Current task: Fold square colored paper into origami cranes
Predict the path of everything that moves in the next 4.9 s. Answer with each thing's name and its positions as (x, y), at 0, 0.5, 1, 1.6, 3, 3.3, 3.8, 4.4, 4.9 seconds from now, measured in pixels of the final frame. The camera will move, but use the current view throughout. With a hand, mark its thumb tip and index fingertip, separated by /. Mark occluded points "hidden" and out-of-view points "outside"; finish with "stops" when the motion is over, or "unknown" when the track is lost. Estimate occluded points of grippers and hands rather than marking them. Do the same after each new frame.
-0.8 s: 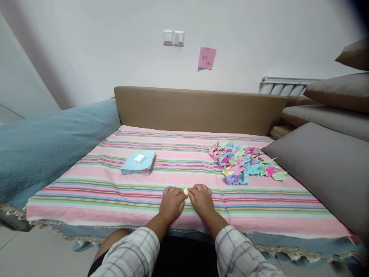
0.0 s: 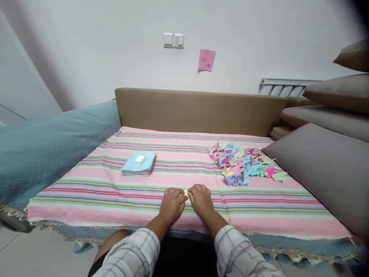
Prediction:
left hand: (184, 200)/(188, 200) (183, 199)/(188, 200) (183, 198)/(187, 198) (181, 196)/(183, 195) (175, 201)/(182, 196) (185, 206)/(193, 200) (184, 206)/(192, 200) (185, 206)/(189, 202) (186, 202)/(188, 197)
right hand: (189, 193)/(188, 193) (189, 193)/(188, 192) (191, 194)/(189, 194) (192, 195)/(190, 197) (197, 199)/(192, 199) (197, 198)/(193, 197) (201, 197)/(197, 198) (193, 206)/(190, 199) (193, 200)/(191, 200)

